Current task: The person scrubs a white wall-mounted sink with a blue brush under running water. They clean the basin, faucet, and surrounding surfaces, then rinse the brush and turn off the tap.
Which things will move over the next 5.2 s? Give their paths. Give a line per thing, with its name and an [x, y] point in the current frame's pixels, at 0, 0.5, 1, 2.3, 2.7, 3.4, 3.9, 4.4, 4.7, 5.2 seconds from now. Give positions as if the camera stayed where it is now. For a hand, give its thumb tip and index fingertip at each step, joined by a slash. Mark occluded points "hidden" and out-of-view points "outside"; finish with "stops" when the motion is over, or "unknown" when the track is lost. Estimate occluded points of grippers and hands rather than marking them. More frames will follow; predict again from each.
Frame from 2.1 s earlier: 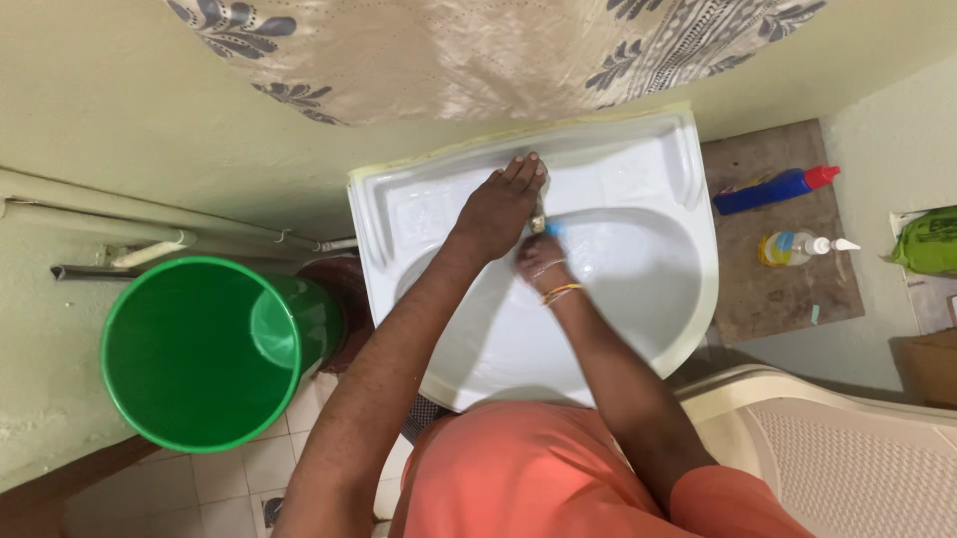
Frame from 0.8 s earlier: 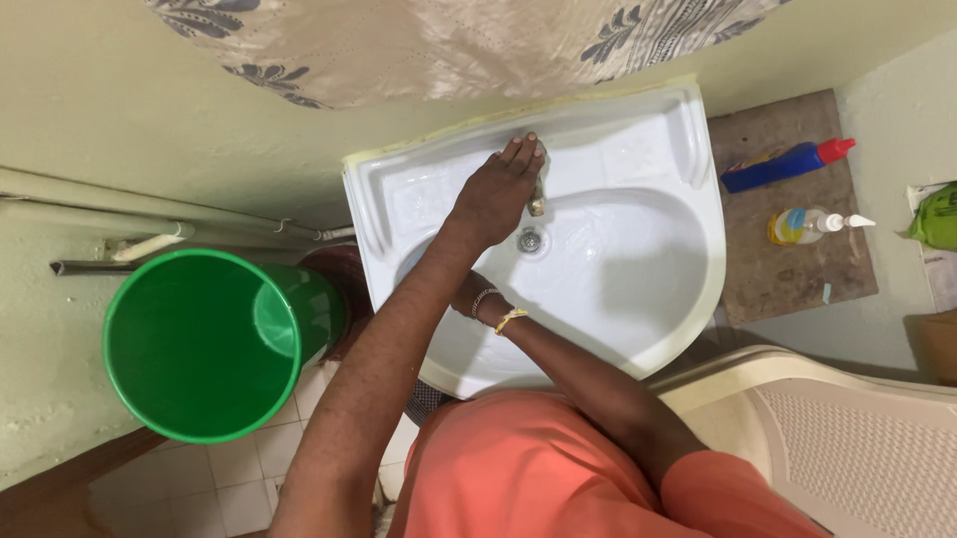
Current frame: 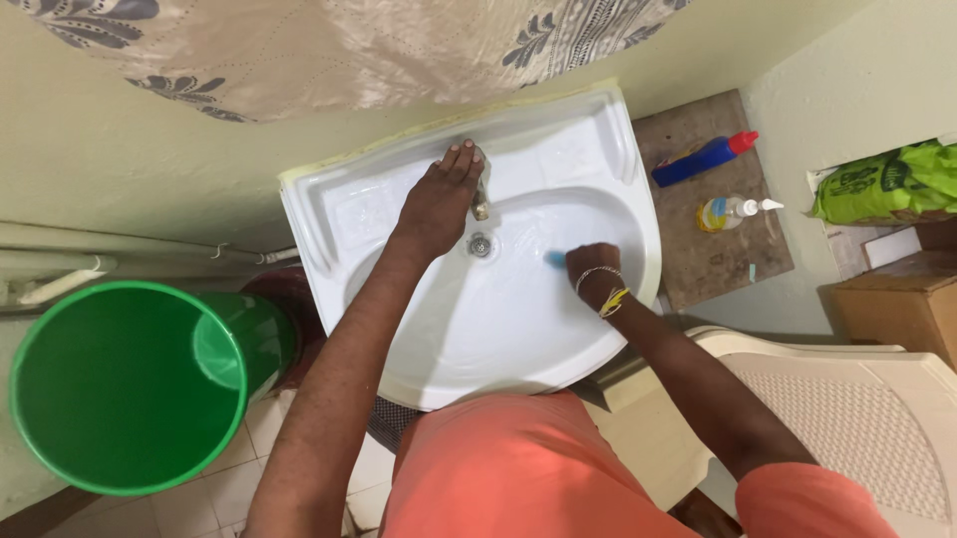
blue scrub brush: [556, 260] [554, 215] [549, 212] [576, 203] [569, 202] [492, 220] hidden hidden hidden [448, 369]
right hand: [551, 279]/[568, 285] [562, 236]/[564, 244] [556, 228]/[555, 232] [580, 212]/[580, 220] [568, 206]/[571, 214] [496, 232]/[494, 241] [428, 271]/[438, 275] [416, 285]/[425, 294] [405, 356]/[417, 357] [473, 360]/[490, 354]

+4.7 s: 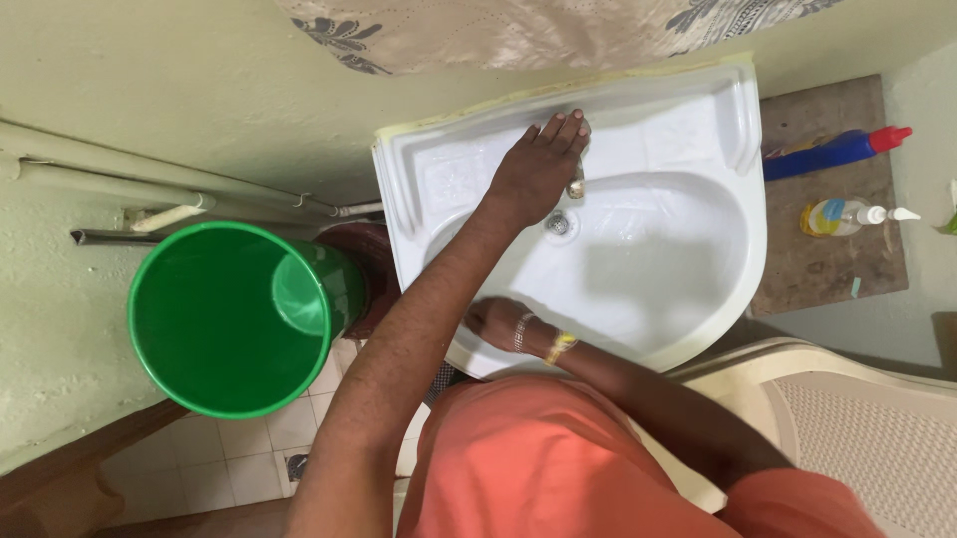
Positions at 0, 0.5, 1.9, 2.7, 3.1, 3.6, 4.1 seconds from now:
blue scrub brush: hidden [509, 339] [554, 226] [666, 195] [677, 184] [656, 183] [640, 182]
left hand: [552, 166]/[579, 130] [540, 166]/[576, 127] [544, 163]/[576, 125] [546, 163]/[579, 126] [548, 163]/[580, 124] [546, 163]/[577, 123] [584, 146]/[575, 112]
right hand: [469, 319]/[479, 322] [536, 334]/[553, 331] [573, 243]/[574, 247] [674, 226]/[673, 233] [679, 193]/[680, 200] [655, 189]/[659, 195] [625, 195]/[631, 202]

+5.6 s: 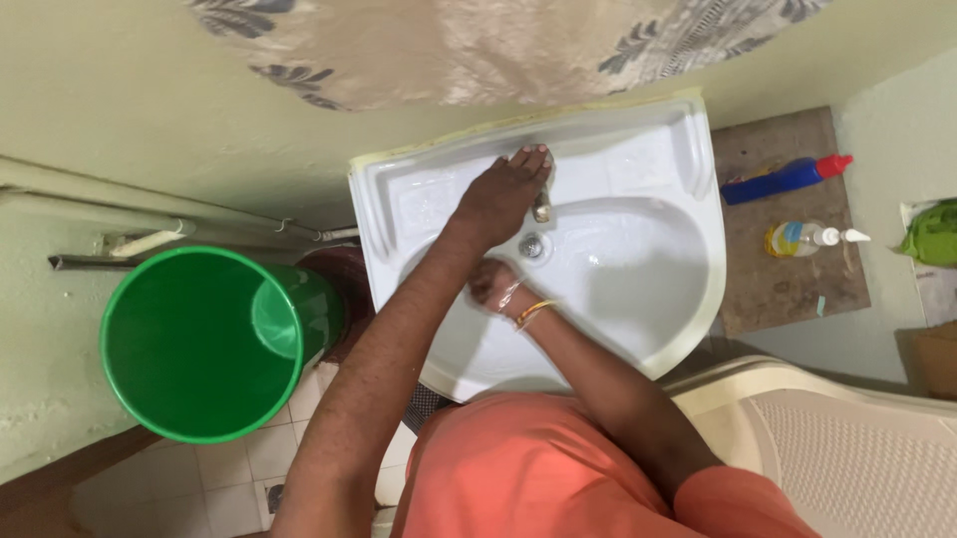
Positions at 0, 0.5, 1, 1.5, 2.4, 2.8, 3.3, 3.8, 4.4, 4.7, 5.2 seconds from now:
blue scrub brush: hidden hidden hidden [605, 311] [573, 277] [585, 231] [652, 201] [638, 199] [611, 206] [598, 207] [569, 213]
right hand: [477, 263]/[482, 263] [480, 272]/[472, 277] [468, 295]/[471, 297] [601, 306]/[619, 310] [587, 282]/[590, 289] [591, 253]/[592, 262] [650, 211]/[658, 219] [640, 210]/[643, 218] [599, 212]/[606, 223] [582, 217]/[591, 223] [547, 225]/[545, 231]

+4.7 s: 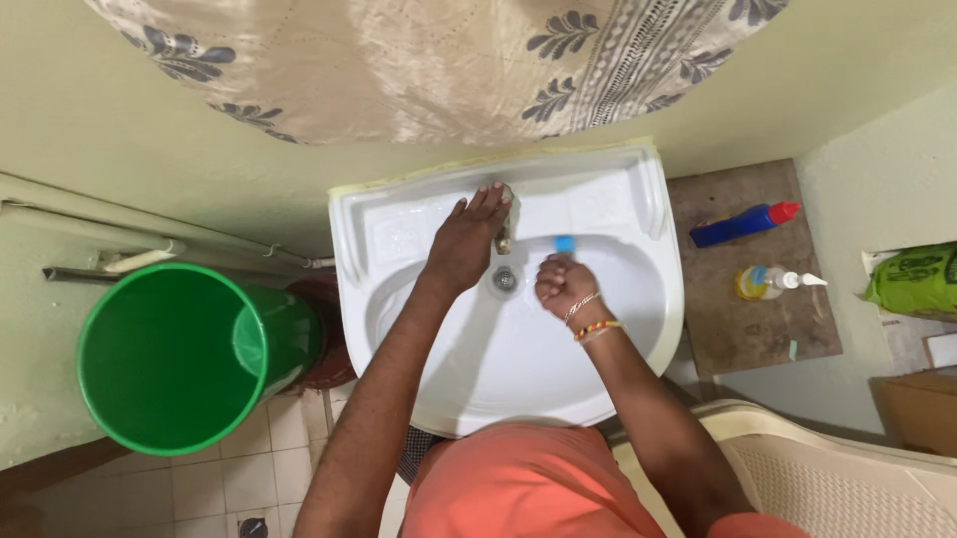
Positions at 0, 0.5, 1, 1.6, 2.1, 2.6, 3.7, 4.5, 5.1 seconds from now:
blue scrub brush: [564, 247] [535, 251] [380, 292] hidden hidden hidden [543, 358] [501, 279] [609, 252]
right hand: [549, 255]/[556, 261] [514, 263]/[511, 268] [391, 330]/[399, 330] [477, 278]/[486, 284] [451, 285]/[454, 293] [429, 330]/[434, 331] [562, 358]/[566, 357] [522, 287]/[524, 291] [605, 262]/[611, 272]

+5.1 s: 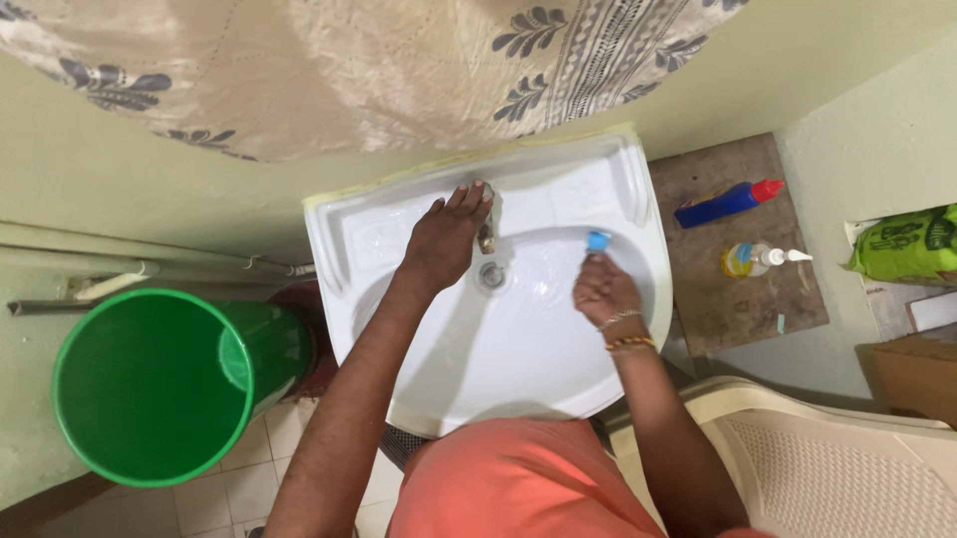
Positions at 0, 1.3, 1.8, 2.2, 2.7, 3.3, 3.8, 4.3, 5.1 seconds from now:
blue scrub brush: [597, 244] [550, 237] [507, 203] [595, 177] [507, 184] [603, 187] [607, 209] [504, 201] [509, 240]
left hand: [452, 232]/[485, 198] [454, 242]/[483, 197] [454, 246]/[476, 204] [466, 247]/[476, 202] stops
right hand: [594, 254]/[601, 264] [551, 261]/[555, 269] [521, 223]/[526, 227] [603, 196]/[604, 201] [549, 194]/[543, 178] [618, 202]/[622, 207] [605, 231]/[603, 234] [515, 213]/[526, 225] [522, 260]/[532, 271]

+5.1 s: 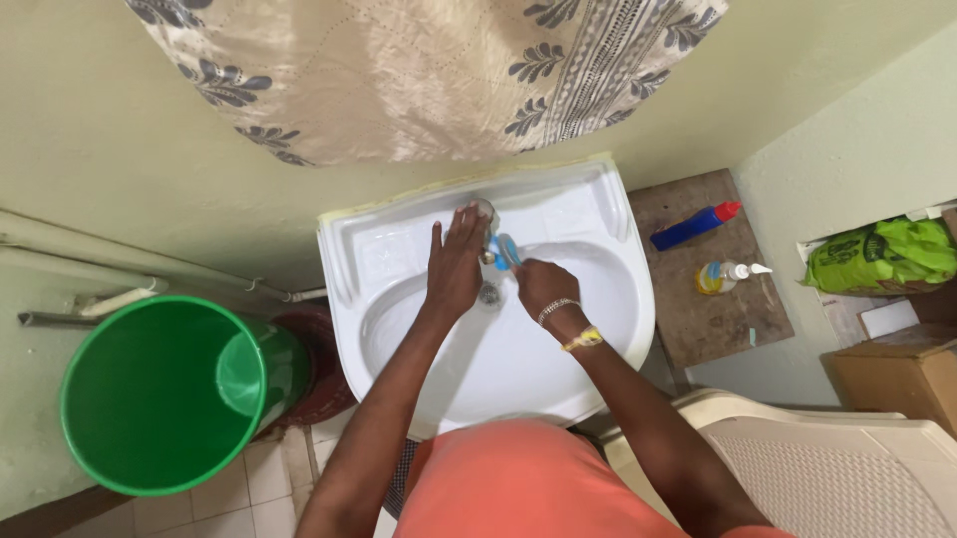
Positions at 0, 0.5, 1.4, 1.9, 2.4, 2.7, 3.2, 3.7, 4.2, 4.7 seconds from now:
blue scrub brush: [505, 253] [440, 278] [461, 250] [439, 222] [360, 248] [416, 236] [361, 266] [416, 262] [440, 230] [468, 260]
left hand: [464, 258]/[477, 215] [463, 297]/[472, 314] [455, 266]/[455, 271] [414, 255]/[415, 242] [364, 267]/[360, 261] [413, 264]/[406, 253] [371, 299]/[373, 301] [399, 292]/[401, 292] [438, 266]/[442, 265] [461, 271]/[461, 289]
right hand: [517, 270]/[526, 281] [482, 322]/[484, 291] [501, 246]/[470, 228] stops

